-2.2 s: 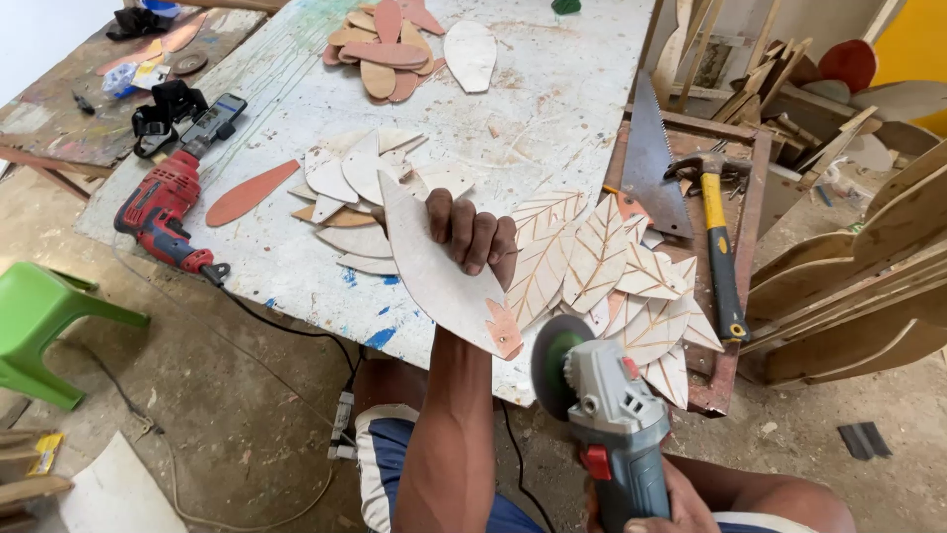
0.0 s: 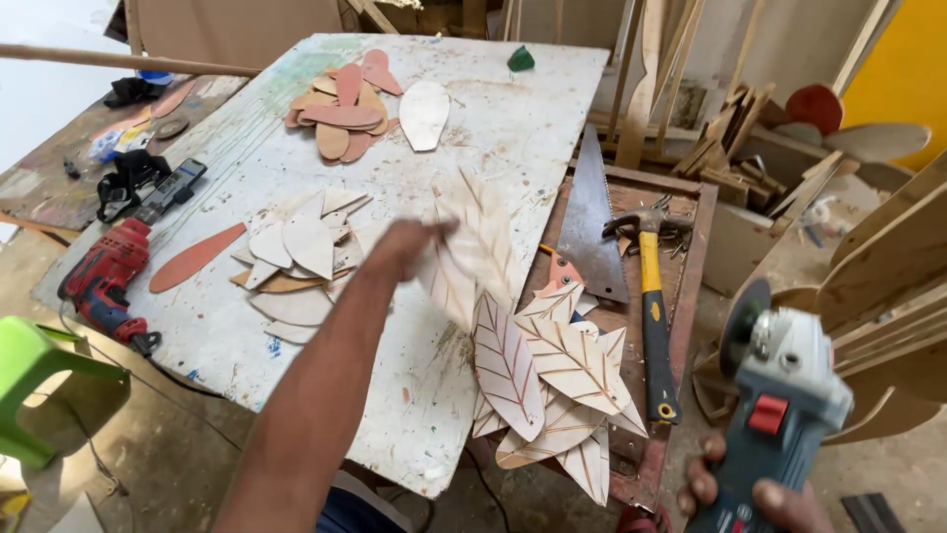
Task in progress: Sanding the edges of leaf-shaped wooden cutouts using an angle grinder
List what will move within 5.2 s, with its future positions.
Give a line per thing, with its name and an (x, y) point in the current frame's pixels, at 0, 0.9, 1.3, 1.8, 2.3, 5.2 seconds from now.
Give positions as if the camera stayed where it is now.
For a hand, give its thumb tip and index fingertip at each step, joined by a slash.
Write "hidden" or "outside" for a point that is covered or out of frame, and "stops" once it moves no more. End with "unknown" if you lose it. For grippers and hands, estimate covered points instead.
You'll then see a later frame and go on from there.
angle grinder: (772, 407) (777, 427) (765, 430) (766, 420) (778, 418) (591, 465)
veined wooden leaf with a pink patch on its back: (507, 364) (507, 364) (507, 364) (507, 364) (529, 406) (473, 146)
small bunch of veined wooden leaves: (476, 244) (491, 149) (491, 149) (491, 149) (491, 149) hidden
veined wooden leaf: hidden (453, 209) (480, 183) (480, 183) (480, 183) hidden
large bunch of veined wooden leaves: (571, 388) (571, 388) (571, 388) (568, 415) (562, 418) (462, 174)
left hand: (459, 218)/(438, 237) (438, 176)/(402, 171) (500, 382)/(604, 318) (497, 374)/(633, 387) (564, 380)/(579, 391) (419, 383)/(426, 365)
right hand: (765, 472)/(718, 432) (782, 487)/(735, 409) (765, 480)/(712, 446) (772, 461)/(731, 392) (786, 452)/(746, 387) outside/(573, 522)

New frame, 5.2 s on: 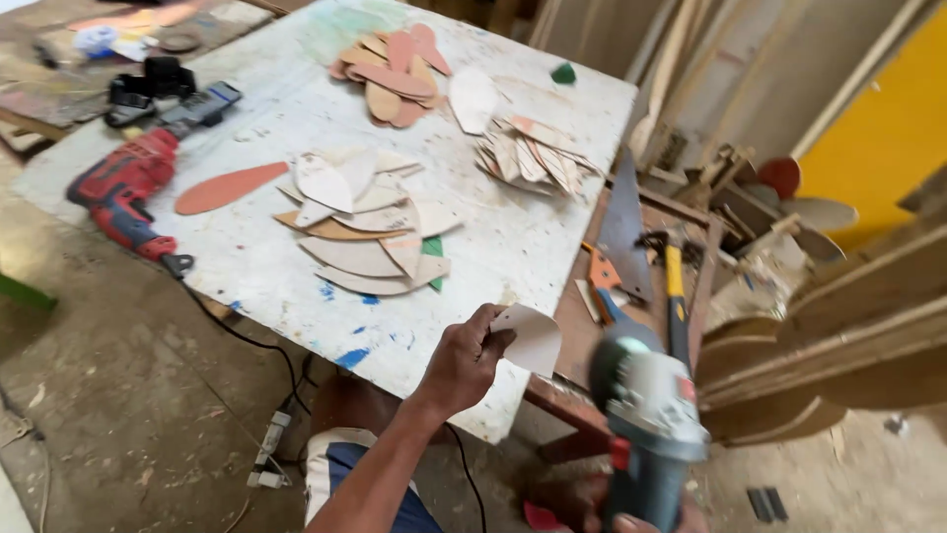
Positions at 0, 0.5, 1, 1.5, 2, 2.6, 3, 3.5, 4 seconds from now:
angle grinder: (648, 422) (581, 416) (610, 440) (643, 456) (591, 444) (625, 447) (656, 457) (630, 479) (655, 480)
plain pale wooden leaf: (527, 338) (506, 365) (514, 369) (499, 341) (510, 360) (514, 363) (504, 371) (515, 369) (534, 368)
left hand: (509, 334)/(511, 321) (504, 367)/(517, 361) (502, 371)/(505, 356) (458, 351)/(453, 326) (505, 356)/(524, 353) (484, 371)/(484, 363) (456, 370)/(454, 363) (450, 382)/(494, 367) (511, 372)/(495, 332)
right hand: (617, 518)/(619, 470) (557, 499)/(566, 433) (589, 526)/(585, 469) (623, 527)/(622, 497) outside/(576, 455) outside/(600, 473) (644, 517)/(638, 478) outside/(600, 503) outside/(614, 527)

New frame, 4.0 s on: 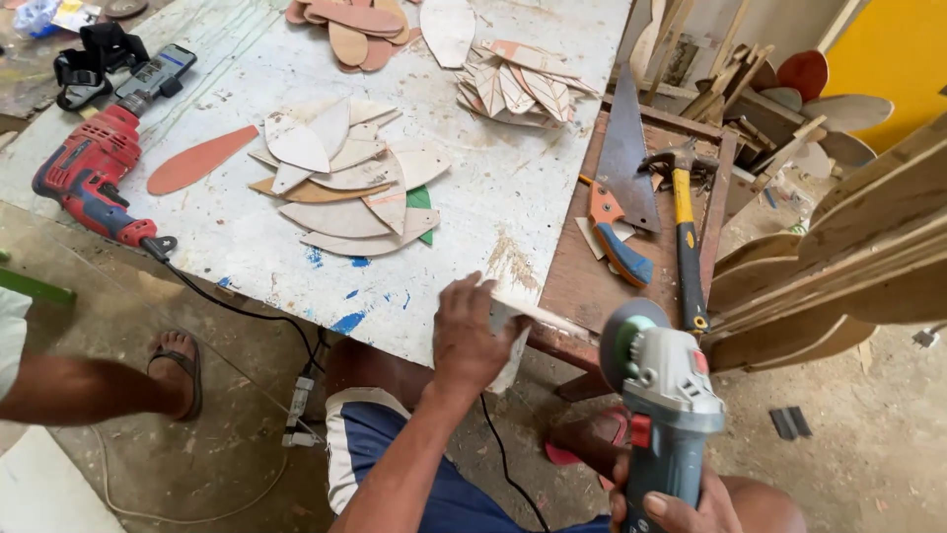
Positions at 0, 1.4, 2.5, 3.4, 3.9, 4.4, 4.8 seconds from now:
angle grinder: (666, 415) (640, 402) (624, 407) hidden hidden (621, 399) (570, 396)
plain pale wooden leaf: (536, 314) (518, 334) (498, 284) (492, 269) (425, 258) (490, 290) (529, 287)
left hand: (512, 321)/(492, 281) (494, 349)/(485, 330) (508, 305)/(482, 270) (490, 250)/(494, 215) (379, 235)/(367, 228) (451, 287)/(443, 284) (489, 294)/(481, 296)
right hand: (650, 489)/(626, 462) (628, 479)/(609, 411) (627, 492)/(598, 434) unknown

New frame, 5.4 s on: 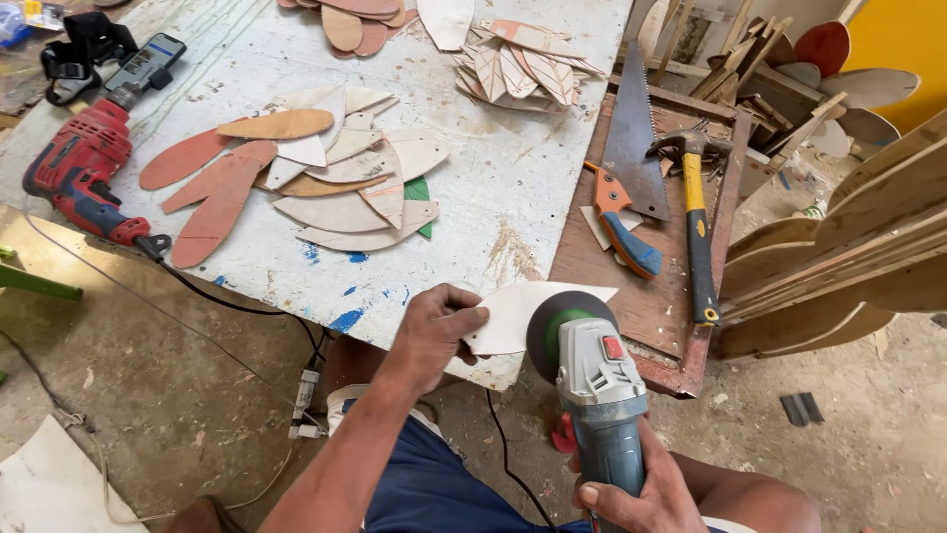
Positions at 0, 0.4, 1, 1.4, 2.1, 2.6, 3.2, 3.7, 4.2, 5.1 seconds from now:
angle grinder: (598, 397) (665, 395) (648, 395) (618, 394) (614, 398) (598, 406) (622, 393) (638, 392) (639, 396) (637, 401)
plain pale wooden leaf: (525, 312) (496, 352) (458, 264) (463, 295) (457, 291) (448, 294) (469, 289) (493, 300) (510, 315) (462, 297)
left hand: (485, 311)/(481, 308) (440, 340)/(437, 337) (491, 306)/(468, 266) (510, 318)/(506, 303) (506, 318)/(490, 300) (493, 316)/(481, 304) (505, 300)/(497, 290) (515, 319)/(512, 331) (525, 337)/(516, 350) (502, 321)/(485, 292)
right hand: (586, 480)/(590, 405) (642, 467)/(649, 415) (631, 477)/(620, 420) (620, 481)/(589, 415) (626, 484)/(588, 428) (613, 496)/(577, 432) (623, 471)/(589, 448) (640, 466)/(603, 443) (641, 476)/(600, 452) (644, 471)/(601, 454)

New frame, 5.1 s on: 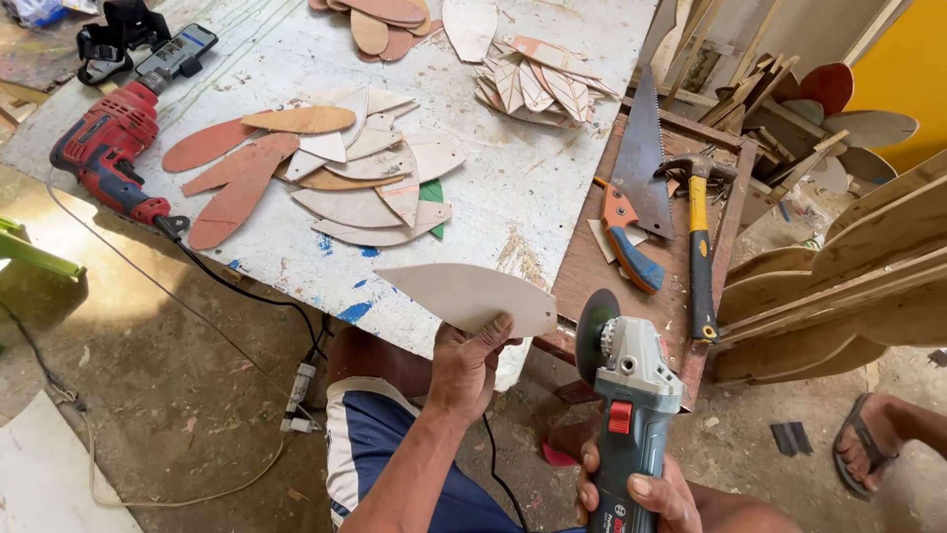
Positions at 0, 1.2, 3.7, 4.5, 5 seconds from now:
angle grinder: (633, 407) (614, 397) (653, 390) (602, 374) (611, 387)
plain pale wooden leaf: (469, 296) (475, 305) (591, 262) stops
wooden leaf with an orange stripe: (400, 192) (400, 192) (511, 287) (514, 279) (484, 244)
left hand: (507, 322)/(492, 294) (513, 323)/(491, 297) (518, 274)/(519, 261) (510, 270)/(504, 254) (468, 234)/(456, 215)
right hand: (637, 474)/(595, 458) (614, 464)/(585, 429) (643, 456)/(599, 440) (594, 445)/(560, 427) (603, 457)/(572, 447)

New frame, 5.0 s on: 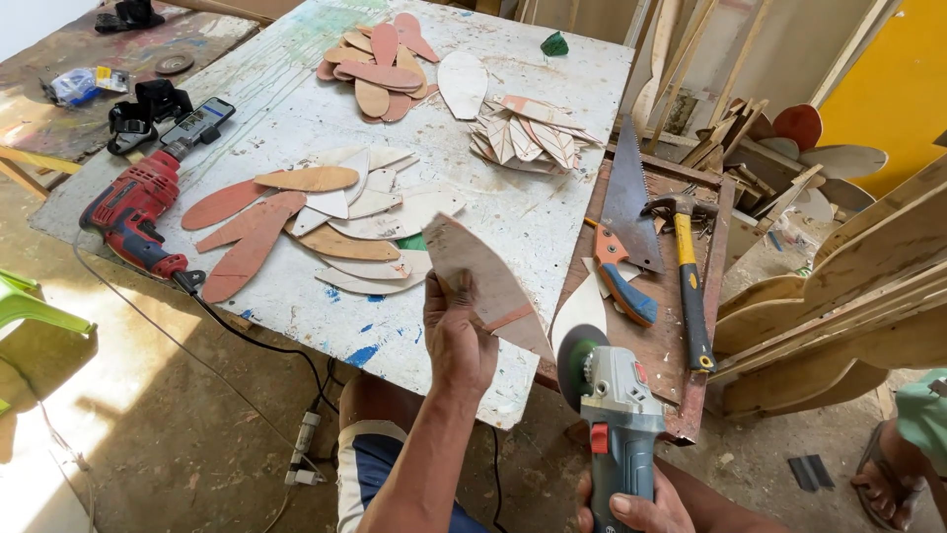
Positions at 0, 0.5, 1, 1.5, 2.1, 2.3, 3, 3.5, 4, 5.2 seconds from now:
angle grinder: (617, 422) (649, 417) (625, 408) (547, 404) (595, 410) (613, 411) (571, 430) (604, 415) (598, 421) (599, 379)
wooden leaf with an orange stripe: (485, 287) (489, 317) (436, 320) (469, 309) (470, 325) (473, 336) (480, 324) (451, 350) (457, 348) (522, 341)
left hand: (470, 278)/(458, 261) (476, 300)/(482, 256) (411, 270)/(435, 300) (477, 285)/(465, 264) (449, 291)/(451, 275) (446, 301)/(454, 281) (432, 268)/(452, 311) (378, 291)/(414, 334) (380, 288)/(419, 334) (505, 331)/(504, 311)
right hand: (614, 493)/(584, 485) (643, 479)/(610, 472) (622, 480)/(600, 447) (549, 496)/(535, 428) (588, 486)/(577, 445) (604, 465)/(595, 430) (574, 512)/(552, 448) (597, 477)/(583, 422) (587, 490)/(575, 431) (589, 453)/(574, 398)

